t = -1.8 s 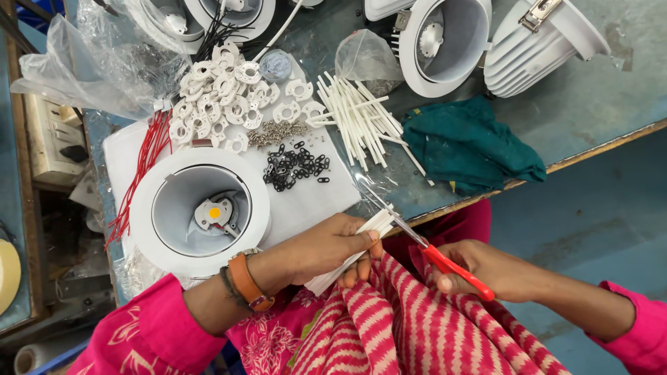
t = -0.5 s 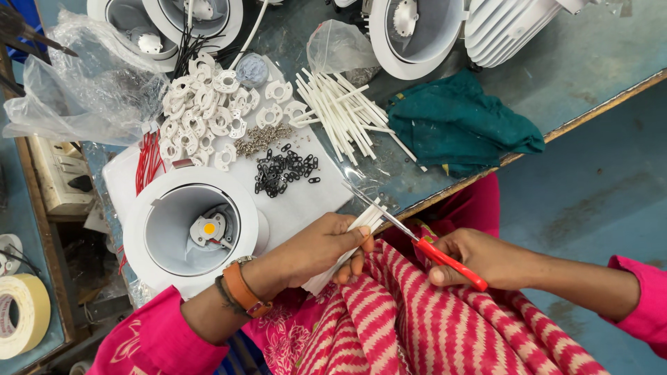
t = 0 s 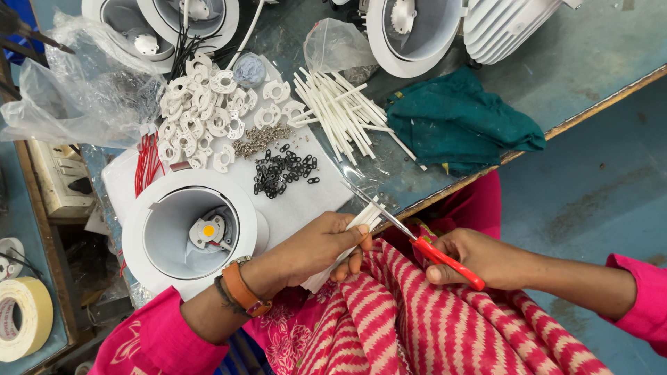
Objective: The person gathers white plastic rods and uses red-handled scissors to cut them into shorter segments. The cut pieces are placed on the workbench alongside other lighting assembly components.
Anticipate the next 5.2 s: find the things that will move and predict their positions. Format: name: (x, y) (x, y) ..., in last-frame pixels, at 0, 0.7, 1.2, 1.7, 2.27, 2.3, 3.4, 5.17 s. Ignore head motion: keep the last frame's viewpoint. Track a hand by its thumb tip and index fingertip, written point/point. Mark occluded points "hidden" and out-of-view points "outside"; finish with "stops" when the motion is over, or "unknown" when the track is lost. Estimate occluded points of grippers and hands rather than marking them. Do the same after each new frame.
red-handled scissors: (415, 240) (413, 239) (413, 238) (412, 241) (411, 241) (411, 241) (431, 218) (515, 69)
bundle of short white rods: (343, 247) (343, 245) (339, 244) (338, 243) (336, 243) (336, 243) (344, 231) hidden
left hand: (364, 228)/(364, 250) (364, 228)/(364, 248) (361, 227)/(361, 247) (360, 228)/(359, 249) (360, 228)/(358, 249) (359, 228)/(358, 249) (356, 208)/(362, 229) unknown
right hand: (428, 277)/(447, 277) (425, 276)/(447, 278) (426, 277)/(451, 276) (428, 280)/(450, 283) (433, 281)/(454, 280) (434, 281)/(455, 280) (461, 252)/(439, 260) (473, 106)/(467, 94)

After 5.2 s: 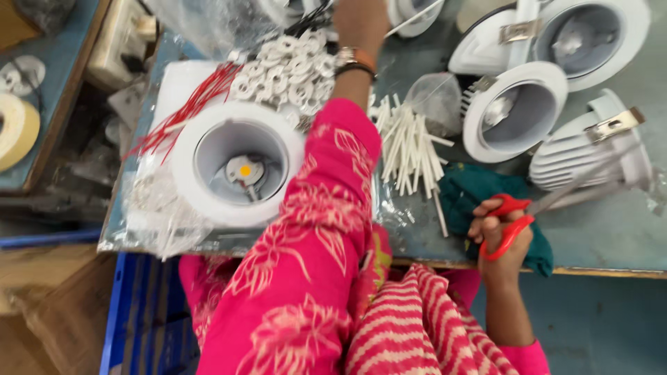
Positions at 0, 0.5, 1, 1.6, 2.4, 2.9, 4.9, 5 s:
red-handled scissors: (534, 210) (535, 206) (498, 190) (482, 198) (473, 204) stops
pair of long white rods: hidden hidden hidden hidden outside (499, 113) (480, 202) (476, 203)
short white rod: hidden hidden hidden hidden hidden (464, 79) (418, 274) (420, 276)
right hand: (489, 218)/(487, 205) (484, 213)/(491, 204) (455, 213)/(469, 197) (528, 204)/(532, 207) outside (496, 147)/(468, 154) unknown

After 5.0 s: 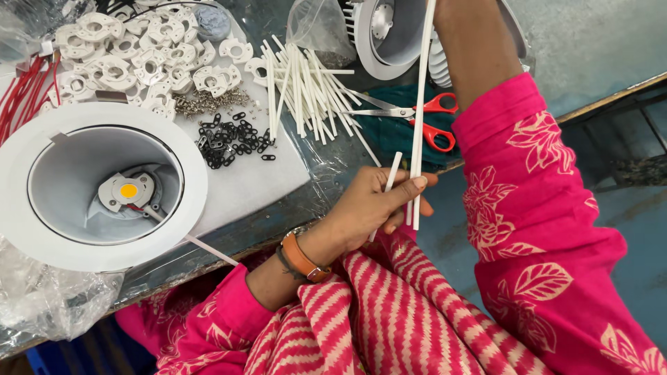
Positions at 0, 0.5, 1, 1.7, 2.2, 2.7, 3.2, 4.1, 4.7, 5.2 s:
pair of long white rods: (421, 99) (420, 102) (420, 119) (412, 124) (410, 125) (411, 127) (408, 134) (407, 101) (403, 134) (402, 137)
short white rod: (387, 195) (396, 182) (393, 194) (376, 188) (392, 181) (393, 181) (391, 186) (384, 203) (387, 196) (387, 198)
left hand: (421, 180)/(434, 184) (422, 176)/(431, 182) (420, 187)/(424, 203) (385, 160)/(404, 167) (401, 152)/(416, 154) (404, 152)/(418, 150) (403, 160)/(418, 159) (395, 171)/(411, 174) stops
right hand: outside (451, 198)/(437, 201) (414, 212)/(400, 208) (407, 214)/(397, 221) (400, 216)/(389, 220) (399, 216)/(389, 223) (394, 223)/(383, 230) (382, 236)/(375, 249) (400, 244)/(398, 223) (378, 258)/(381, 233)

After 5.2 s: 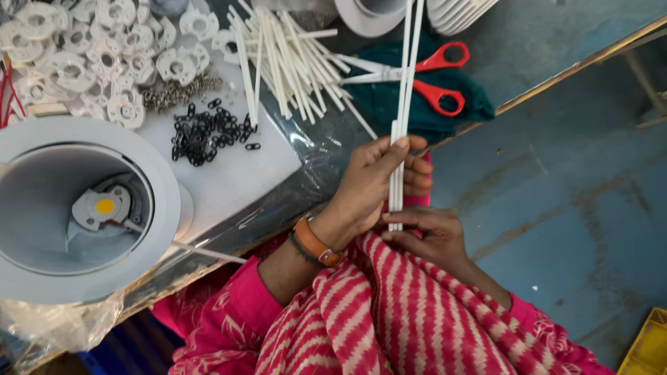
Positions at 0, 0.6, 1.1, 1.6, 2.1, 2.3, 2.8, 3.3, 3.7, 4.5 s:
red-handled scissors: (401, 74) (415, 69) (511, 17) (409, 181) (350, 187) (343, 188) (334, 197) (326, 205) (328, 210) (329, 215)
pair of long white rods: (404, 104) (345, 28) (338, 23) (330, 35) (331, 59) (326, 69) (316, 79) (303, 96) (303, 103) (301, 104)
short white rod: (393, 176) (296, 202) (274, 212) (274, 214) (266, 229) (265, 232) (255, 242) (247, 248) (243, 250) (238, 252)
left hand: (402, 141)/(422, 145) (307, 163)/(325, 173) (290, 177)/(308, 188) (290, 179)/(309, 193) (290, 192)/(307, 210) (289, 196)/(304, 212) (281, 207)/(291, 223) (270, 216)/(284, 229) (268, 219)/(281, 232) (265, 223)/(277, 238)
right hand: (389, 239)/(390, 213) (452, 96)/(458, 55) (493, 89)/(499, 59) (436, 199)/(426, 188) (387, 218)/(384, 209) (383, 228)/(377, 213) (365, 233)/(367, 229) (358, 243)/(365, 242) (362, 249)/(375, 243) (365, 258)/(380, 244)

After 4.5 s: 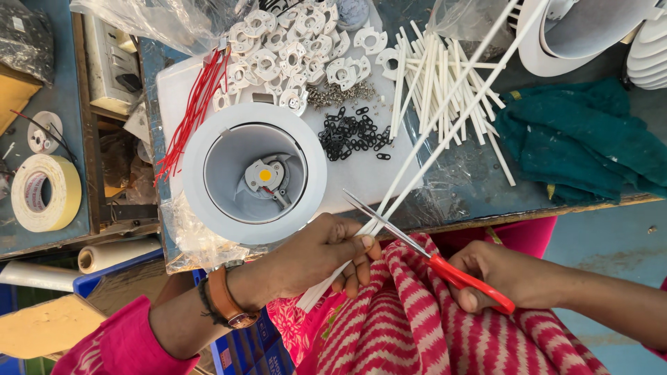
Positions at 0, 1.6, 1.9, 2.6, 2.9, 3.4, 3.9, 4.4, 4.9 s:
red-handled scissors: (429, 257) (549, 191) (544, 180) (507, 129) (546, 143) (562, 245) (514, 265) (536, 270) (558, 282)
pair of long white rods: (435, 141) (495, 57) (495, 57) (487, 66) (499, 76) (486, 87) (532, 82) (544, 91) (550, 94)
short white rod: (335, 261) hidden hidden hidden (443, 162) (460, 148) (490, 159) (510, 158) (516, 161)
right hand: (453, 313)/(473, 303) (588, 247)/(495, 249) (584, 236)/(487, 226) (452, 161)/(470, 138) (473, 166)/(497, 141) (473, 222)/(518, 188) (469, 220)/(513, 203) (478, 219)/(509, 206) (490, 230)/(522, 213)

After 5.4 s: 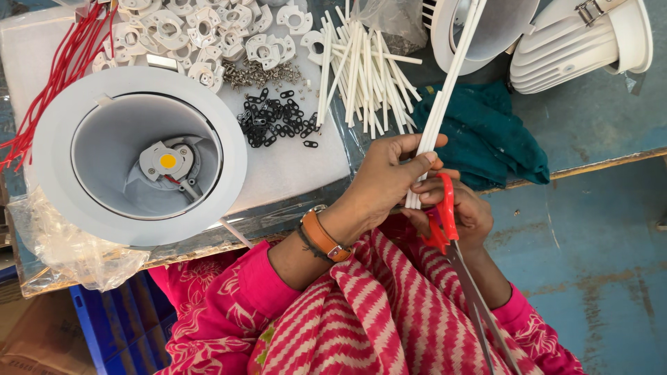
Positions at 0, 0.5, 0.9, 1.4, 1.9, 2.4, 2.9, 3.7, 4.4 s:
red-handled scissors: (453, 251) (448, 252) (445, 257) (437, 275) (426, 278) (443, 283) (438, 284) (429, 204) (379, 208)
pair of long white rods: (447, 94) (440, 100) (442, 102) (438, 111) (438, 90) (442, 117) (441, 119) (414, 82) (392, 106)
short white rod: (422, 149) (417, 153) (418, 156) (411, 175) (402, 187) (413, 181) (413, 180) (328, 206) (300, 230)
left hand: (432, 156)/(444, 142) (429, 157)/(439, 145) (427, 162)/(439, 150) (423, 154)/(440, 150) (422, 158)/(435, 157) (435, 152)/(448, 151) (435, 154)/(448, 152) (353, 191)/(356, 202) (330, 206)/(341, 209)
right hand: (404, 210)/(425, 196) (404, 215)/(422, 198) (401, 220)/(417, 201) (398, 235)/(412, 220) (388, 243)/(403, 230) (398, 242)/(415, 225) (396, 245)/(414, 226) (466, 241)/(448, 241) (398, 241)/(411, 246)

